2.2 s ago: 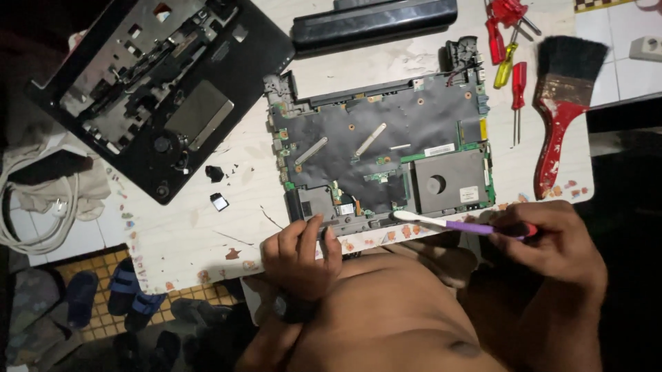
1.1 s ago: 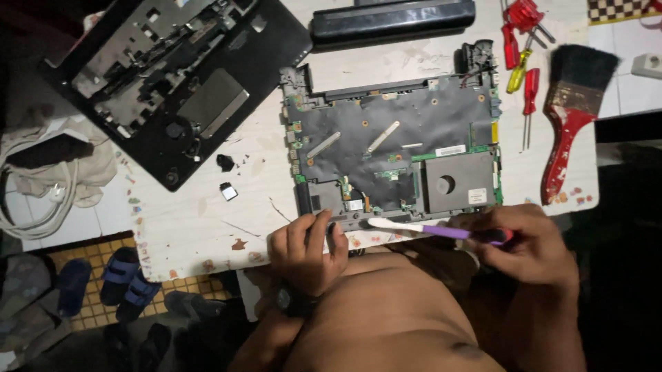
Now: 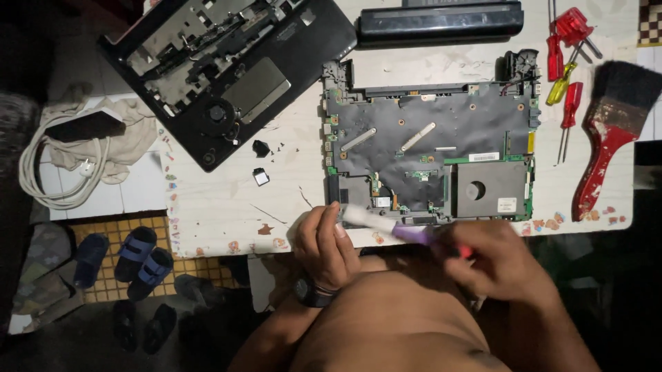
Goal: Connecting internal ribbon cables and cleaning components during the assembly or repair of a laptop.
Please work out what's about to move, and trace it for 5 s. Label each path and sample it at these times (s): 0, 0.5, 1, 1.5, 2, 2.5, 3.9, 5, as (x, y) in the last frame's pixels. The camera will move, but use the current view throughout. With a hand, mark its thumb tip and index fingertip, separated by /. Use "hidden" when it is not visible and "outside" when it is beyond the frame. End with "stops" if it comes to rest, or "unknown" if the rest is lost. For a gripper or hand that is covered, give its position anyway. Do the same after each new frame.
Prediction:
purple and white toothbrush: (399, 229) (391, 227) (396, 228) (398, 221) (389, 206) (390, 224) (400, 236) (560, 142)
screwdriver with thick red and black handle: (461, 250) (449, 248) (455, 248) (463, 244) (443, 229) (451, 241) (466, 251) (575, 189)
left hand: (334, 231)/(333, 206) (336, 227)/(333, 204) (341, 228)/(336, 204) (340, 229)/(335, 204) (337, 228)/(335, 205) (336, 228)/(335, 206) (345, 250)/(327, 224) (350, 244)/(328, 219)
right hand: (444, 258)/(465, 259) (435, 258)/(453, 255) (443, 254)/(451, 255) (447, 252)/(472, 254) (438, 238)/(454, 235) (436, 248)/(441, 249) (451, 262)/(458, 261) (562, 183)/(566, 193)

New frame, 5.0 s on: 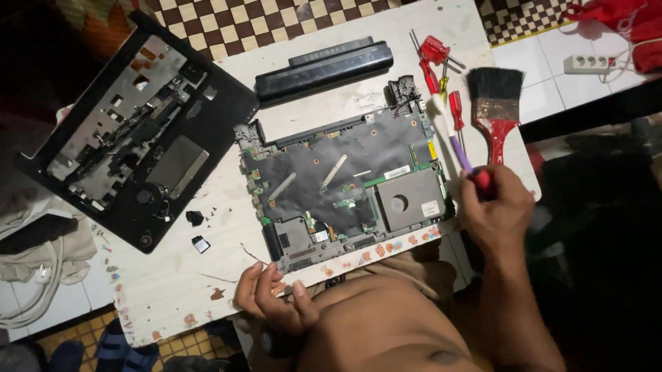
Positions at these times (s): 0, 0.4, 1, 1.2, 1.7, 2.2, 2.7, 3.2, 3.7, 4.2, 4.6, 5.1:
screwdriver with thick red and black handle: (481, 179) (469, 181) (486, 179) (494, 178) (491, 178) (489, 177) (489, 180) (487, 185) (490, 185) (486, 191) (475, 192) (467, 187)
small black plastic piece: (194, 218) (194, 218) (194, 218) (194, 218) hidden hidden hidden hidden (190, 213) (235, 166) (242, 133) (249, 128)
left hand: (294, 284)/(270, 267) (295, 285)/(269, 267) (284, 287)/(269, 264) (262, 272)/(252, 257) (203, 218)/(194, 215) (184, 220)/(195, 215) (184, 222)/(196, 216) (201, 215)/(192, 207) (203, 215)/(188, 217) (238, 165)/(244, 154) (248, 137)/(247, 126) (250, 123)/(255, 121)
right hand: (469, 176)/(476, 183) (465, 182)/(474, 190) (471, 183)/(485, 194) (475, 175)/(492, 183) (471, 172)/(487, 176) (470, 173)/(485, 176) (470, 179)/(483, 185) (469, 182)/(482, 189) (472, 183)/(484, 192) (467, 188)/(480, 191) (457, 188)/(466, 189) (449, 183)/(459, 183)

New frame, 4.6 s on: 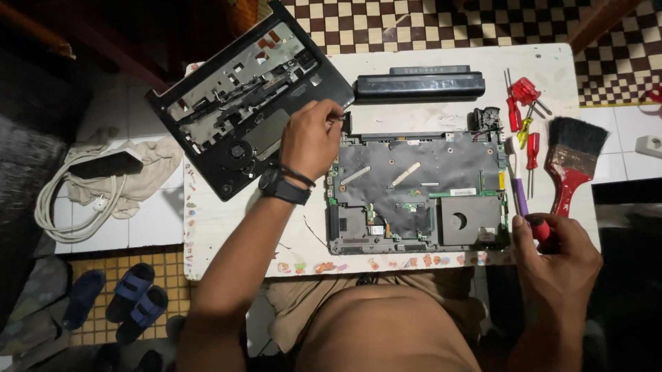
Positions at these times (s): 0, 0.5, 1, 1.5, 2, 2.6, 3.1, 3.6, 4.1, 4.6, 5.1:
screwdriver with thick red and black handle: (539, 228) (532, 222) (541, 204) (449, 111) (433, 98) (400, 100) (362, 105) (374, 97) (381, 99) (369, 95) (356, 108)
left hand: (338, 125)/(340, 115) (341, 114)/(346, 112) (333, 123)/(334, 107) (341, 120)/(338, 123) (332, 114)/(335, 109) (337, 112)/(343, 106) (342, 109)/(342, 106) (337, 109)/(340, 103) (340, 103)/(345, 99) (342, 106)/(340, 86) (336, 120)/(340, 91)
right hand: (522, 221)/(529, 224) (513, 214)/(523, 217) (511, 196)/(521, 186) (432, 124)/(436, 105) (419, 104)/(423, 104) (391, 108)/(391, 99) (359, 115)/(365, 117) (369, 107)/(378, 109) (372, 106)/(385, 110) (362, 107)/(369, 110) (355, 122)/(357, 113)

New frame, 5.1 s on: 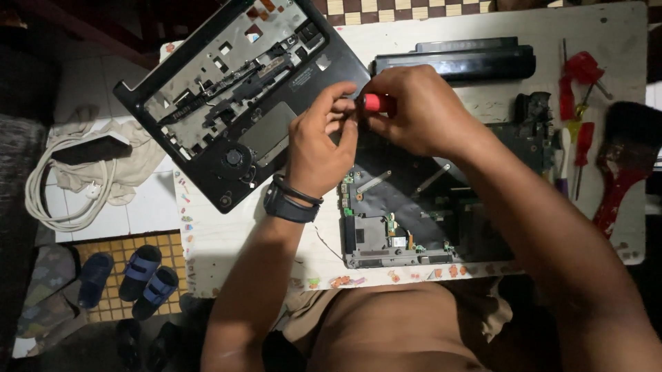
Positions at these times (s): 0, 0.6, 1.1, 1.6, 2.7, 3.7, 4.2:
screwdriver with thick red and black handle: (373, 103) (366, 119) (424, 117) (503, 173) (491, 195) (573, 235) (383, 225)
left hand: (350, 121)/(355, 86) (343, 125)/(349, 107) (354, 126)/(350, 114) (356, 124)/(360, 112) (358, 121)/(359, 107) (277, 80)/(287, 70) (190, 76)/(224, 72)
right hand: (371, 120)/(374, 110) (366, 134)/(373, 117) (418, 134)/(412, 101) (473, 176)/(481, 148) (463, 200)/(469, 171) (620, 234)/(574, 201) (385, 233)/(387, 219)

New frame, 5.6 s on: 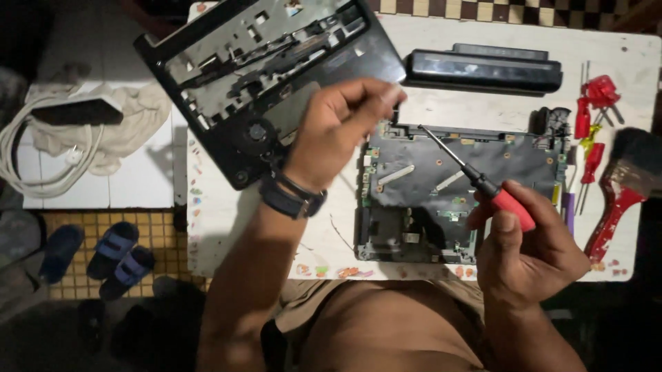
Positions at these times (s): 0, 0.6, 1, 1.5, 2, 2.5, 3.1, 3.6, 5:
screwdriver with thick red and black handle: (501, 198) (497, 200) (496, 203) (498, 204) (499, 199) (516, 143) (428, 61) (424, 60) (423, 64)
tiny screw: hidden (424, 125) (424, 129) (424, 133) (420, 142) (428, 107) hidden hidden hidden
left hand: (389, 99)/(399, 97) (416, 121)/(428, 126) (417, 122)/(423, 129) (421, 126)/(424, 131) (424, 132)/(418, 143) (386, 91)/(388, 90) (397, 100)/(375, 109) (399, 95)/(381, 99) (394, 99)/(379, 89)
right hand: (503, 213)/(511, 184) (498, 214)/(509, 186) (500, 218)/(509, 189) (497, 216)/(505, 190) (493, 202)/(505, 188) (515, 144)/(532, 129) (403, 70)/(424, 65) (400, 67)/(424, 65) (386, 68)/(432, 57)

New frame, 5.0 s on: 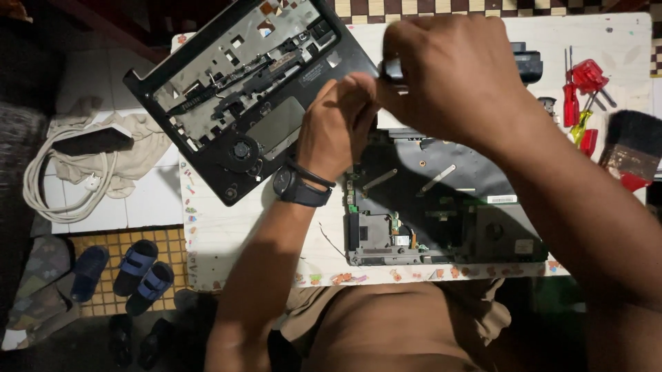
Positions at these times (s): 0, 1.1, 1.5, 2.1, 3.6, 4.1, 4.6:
screwdriver with thick red and black handle: (391, 70) (388, 76) (388, 79) (383, 81) (386, 81) (384, 78) (377, 78)
left hand: (374, 104)/(359, 96) (374, 104)/(368, 105) (372, 104)/(373, 100) (378, 111)/(368, 112) (368, 114)/(347, 112) (367, 115)/(359, 113) (369, 116)/(347, 123)
right hand: (356, 78)/(400, 62) (358, 83)/(416, 78) (354, 87)/(416, 82) (374, 87)/(395, 87) (365, 97)/(378, 70) (375, 89)/(383, 78) (369, 88)/(382, 80)

